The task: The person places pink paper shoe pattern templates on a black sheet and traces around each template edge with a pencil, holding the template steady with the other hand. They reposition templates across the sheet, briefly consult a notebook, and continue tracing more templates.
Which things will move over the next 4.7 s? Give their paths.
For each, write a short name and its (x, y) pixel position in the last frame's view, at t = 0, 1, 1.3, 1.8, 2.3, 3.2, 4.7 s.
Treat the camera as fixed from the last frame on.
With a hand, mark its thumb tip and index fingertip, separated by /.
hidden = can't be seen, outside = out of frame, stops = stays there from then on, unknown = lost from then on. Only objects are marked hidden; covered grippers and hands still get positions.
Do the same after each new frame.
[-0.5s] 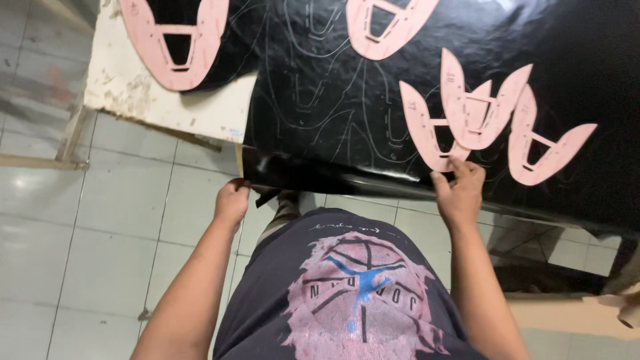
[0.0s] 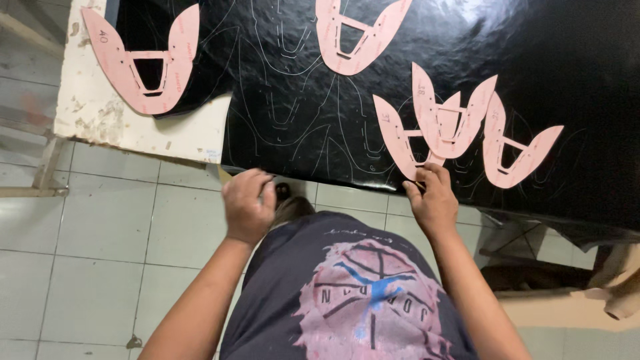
pink shoe template marked 39: (354, 28) (354, 28) (355, 29) (294, 33) (279, 39) (271, 40) (267, 41)
pink shoe template marked 37: (411, 137) (413, 142) (408, 125) (453, 38) (452, 39) (524, 28) (524, 28)
pink shoe template marked 38: (450, 112) (450, 112) (454, 97) (501, 23) (496, 11) (464, 4) (387, 74)
left hand: (270, 183)/(268, 176) (243, 107)/(236, 88) (353, 114)/(361, 84) (325, 93)/(314, 61) (311, 99)/(292, 65) (305, 97)/(276, 67) (342, 83)/(337, 56)
right hand: (405, 184)/(418, 171) (424, 164)/(448, 156) (393, 164)/(413, 133) (443, 80)/(454, 50) (449, 76)/(465, 55) (457, 34)/(455, 44) (422, 62)/(420, 64)

